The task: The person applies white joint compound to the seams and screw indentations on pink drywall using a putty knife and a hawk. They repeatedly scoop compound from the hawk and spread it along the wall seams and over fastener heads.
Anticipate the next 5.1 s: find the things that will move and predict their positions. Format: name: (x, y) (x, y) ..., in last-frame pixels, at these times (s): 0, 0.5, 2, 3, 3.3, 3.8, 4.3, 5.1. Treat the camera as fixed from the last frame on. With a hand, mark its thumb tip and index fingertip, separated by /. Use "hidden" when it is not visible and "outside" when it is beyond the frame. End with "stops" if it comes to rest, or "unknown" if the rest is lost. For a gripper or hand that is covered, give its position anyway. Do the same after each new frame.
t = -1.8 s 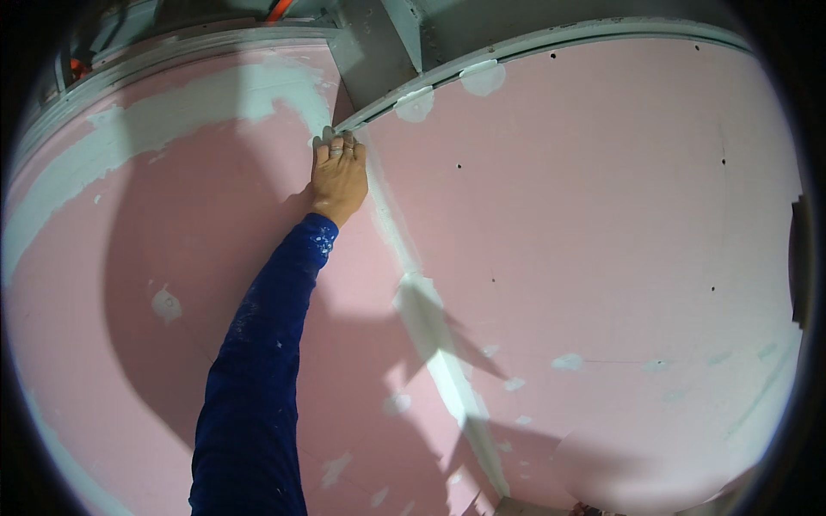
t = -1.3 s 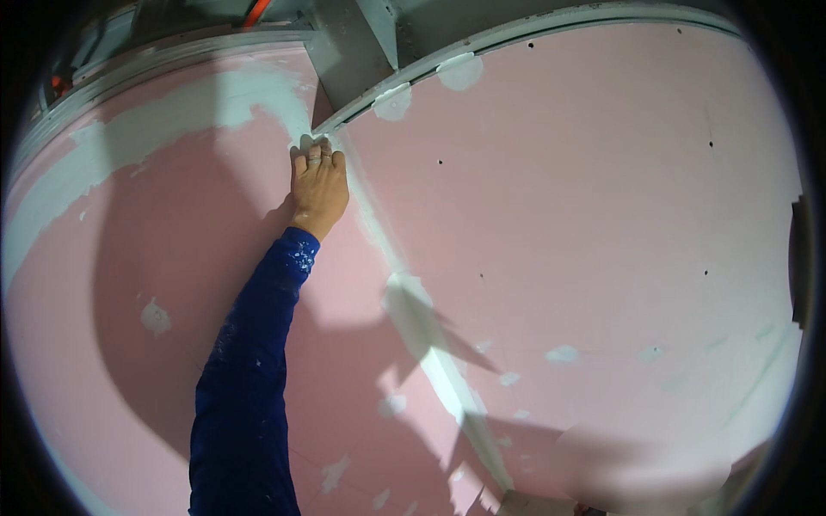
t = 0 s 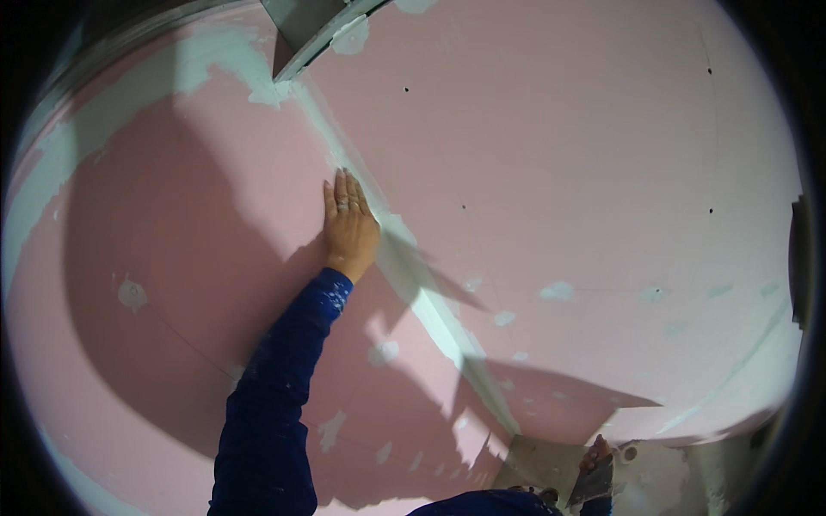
putty knife with triangular steel blade: hidden hidden (608, 491) (584, 488) (576, 479) (560, 450) (523, 448) (475, 423)
dark rectangular scraper blade: hidden hidden outside (625, 484) (616, 485) (587, 452) (558, 431) (568, 399)
left hand: (368, 213)/(355, 180) (349, 105)/(314, 92) (592, 495)/(597, 489) (573, 498)/(571, 493) (565, 492)/(564, 484) (538, 469)/(547, 451) (496, 477)/(500, 451) (456, 456)/(453, 434)
right hand: (604, 437)/(600, 449) (609, 431)/(605, 442) (624, 515)/(627, 514) (624, 492)/(625, 486) (616, 489)/(618, 485) (587, 469)/(585, 445) (567, 454)/(558, 434) (576, 379)/(564, 379)

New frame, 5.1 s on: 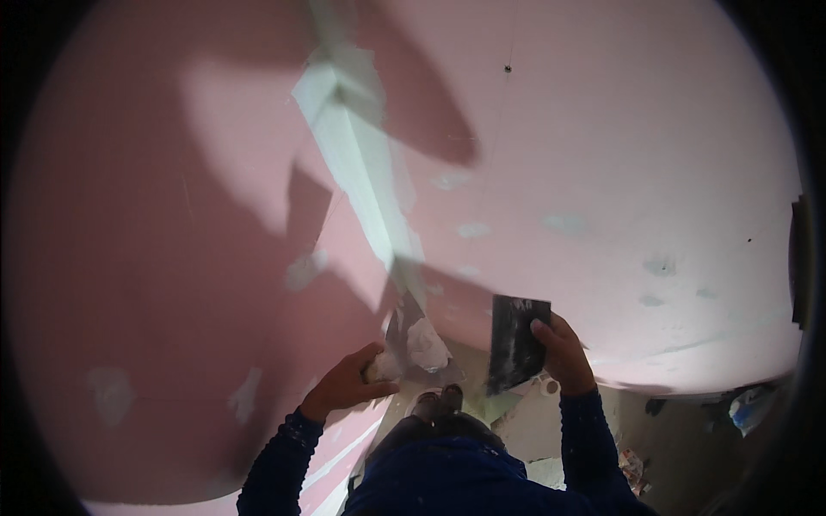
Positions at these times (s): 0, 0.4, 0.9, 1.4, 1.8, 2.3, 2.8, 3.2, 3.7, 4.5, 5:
putty knife with triangular steel blade: (413, 348) (402, 349) (373, 337) (363, 341) (323, 351) (320, 353) (324, 352) (328, 355) (328, 356) (322, 357) (331, 348)
dark rectangular scraper blade: (518, 342) (458, 379) (468, 334) (442, 344) (513, 165) outside outside outside outside outside outside
left hand: (394, 386)/(387, 356) (386, 384)/(380, 349) (360, 379)/(350, 359) (351, 381)/(344, 361) (311, 397)/(305, 369) (317, 397)/(309, 370) (321, 396)/(308, 354) (324, 402)/(309, 360) (323, 404)/(308, 357) (320, 405)/(307, 365) (327, 395)/(316, 368)
right hand: (530, 324)/(515, 318) (438, 379)/(435, 349) (501, 353)/(469, 340) (467, 376)/(417, 377) (528, 178)/(499, 142) outside outside unknown

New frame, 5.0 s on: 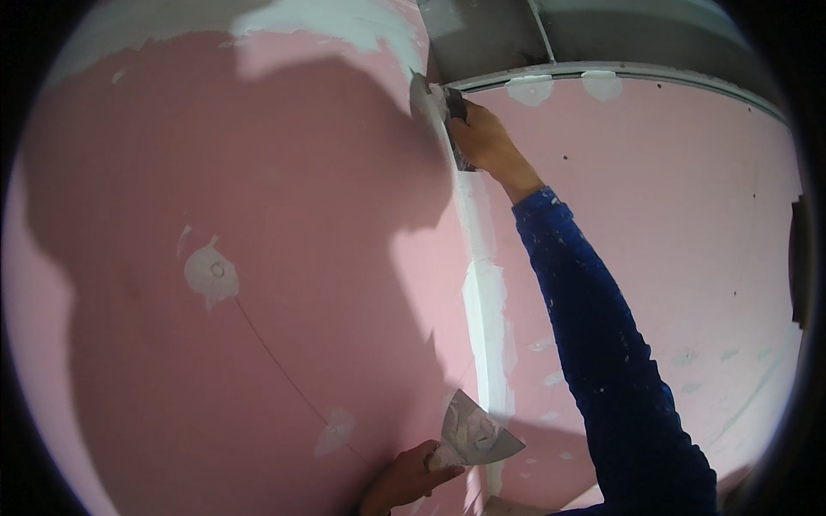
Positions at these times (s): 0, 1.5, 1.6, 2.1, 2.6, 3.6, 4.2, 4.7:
dark rectangular scraper blade: (458, 128) (495, 140) (505, 130) (448, 115) (459, 198) (453, 97) (473, 221) (507, 195)
right hand: (456, 121)/(454, 115) (498, 136)/(487, 138) (509, 133)/(496, 129) (468, 130)/(449, 104) (479, 205)/(462, 181) (470, 117)/(447, 92) (481, 228)/(463, 204) (506, 215)/(498, 195)

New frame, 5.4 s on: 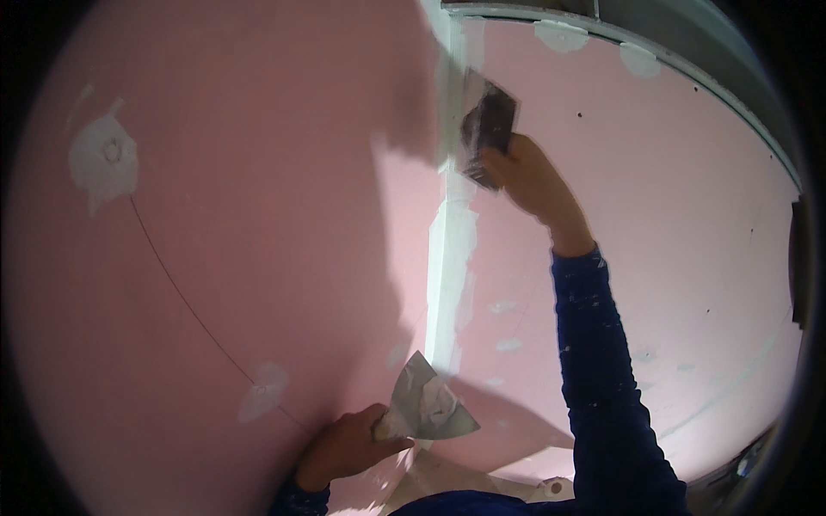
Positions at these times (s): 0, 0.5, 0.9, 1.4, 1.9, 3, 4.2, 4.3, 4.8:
putty knife with triangular steel blade: (425, 405) (421, 403) (424, 406) (419, 399) (427, 404) (436, 396) (435, 408) (441, 413) (440, 421)
dark rectangular scraper blade: (488, 130) (454, 39) (446, 162) (443, 271) (457, 40) (525, 360) (523, 390) (523, 389) (507, 389)
left hand: (411, 445)/(387, 420) (411, 442)/(386, 424) (412, 447)/(385, 425) (410, 439)/(381, 420) (413, 442)/(387, 423) (426, 437)/(411, 417) (415, 443)/(401, 417) (415, 447)/(403, 418) (411, 451)/(408, 419)
right hand: (483, 146)/(487, 155) (472, 59)/(458, 27) (462, 172)/(449, 137) (458, 272)/(449, 237) (474, 62)/(457, 27) (515, 373)/(512, 346) (537, 428)/(491, 422) (532, 427)/(484, 424) (521, 425)/(485, 431)

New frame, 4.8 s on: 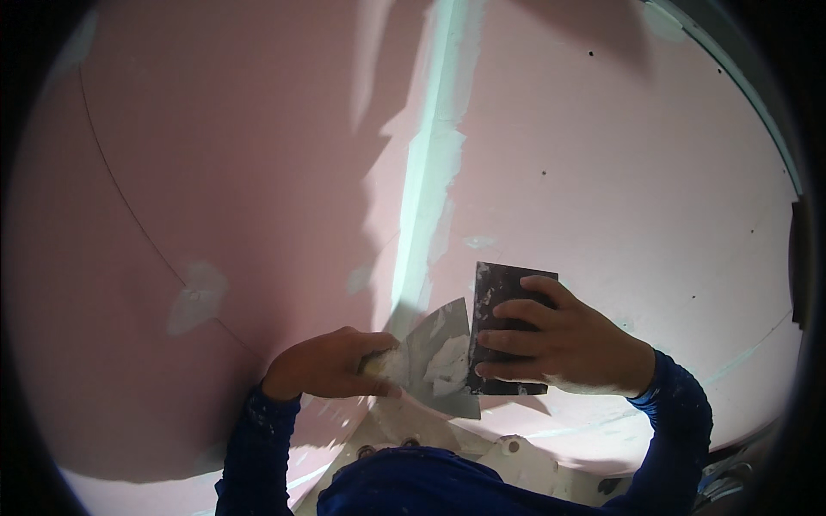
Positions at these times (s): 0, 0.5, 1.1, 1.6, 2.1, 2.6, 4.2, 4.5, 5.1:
putty knife with triangular steel blade: (434, 361) (431, 328) (427, 331) (423, 295) (437, 298) (439, 298) (441, 308) (439, 300) (440, 301)
dark rectangular scraper blade: (512, 329) (489, 344) (534, 317) (553, 314) (567, 65) outside outside outside outside
left hand: (403, 395)/(397, 357) (407, 373)/(391, 342) (407, 374)/(384, 341) (402, 336)/(383, 318) (412, 337)/(399, 315) (413, 334)/(408, 323) (415, 347)/(403, 323) (417, 342)/(400, 316) (417, 337)/(404, 314)
right hand: (523, 371)/(488, 375) (485, 369)/(476, 342) (531, 363)/(494, 346) (565, 320)/(549, 292) (582, 65)/(565, 45) outside outside outside outside

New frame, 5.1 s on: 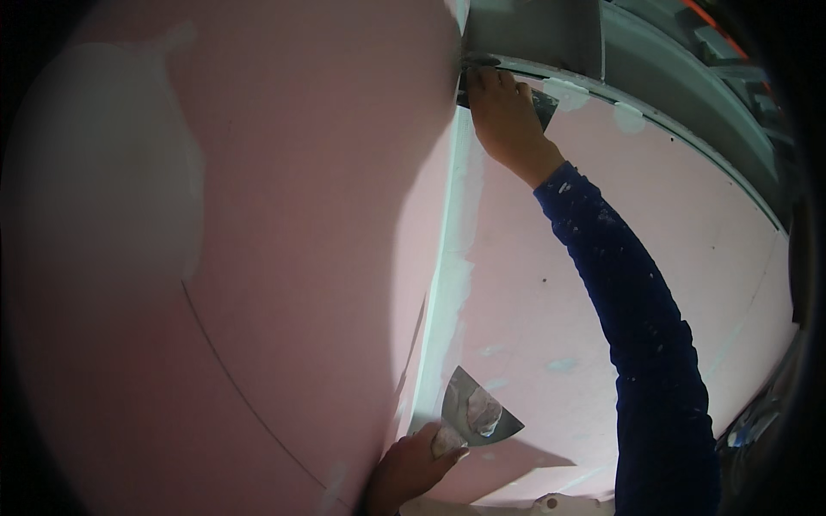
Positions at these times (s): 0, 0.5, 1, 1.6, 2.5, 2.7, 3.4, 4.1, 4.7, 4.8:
dark rectangular scraper blade: (508, 102) (505, 159) (492, 240) (513, 106) (474, 279) (515, 187) (515, 93) (511, 96) (489, 211) (481, 236)
right hand: (480, 105)/(479, 82) (478, 165)/(475, 144) (464, 248)/(464, 222) (485, 109)/(481, 88) (449, 283)/(450, 256) (490, 194)/(489, 161) (491, 100)/(481, 70) (484, 98)/(479, 72) (461, 214)/(461, 192) (453, 238)/(453, 212)

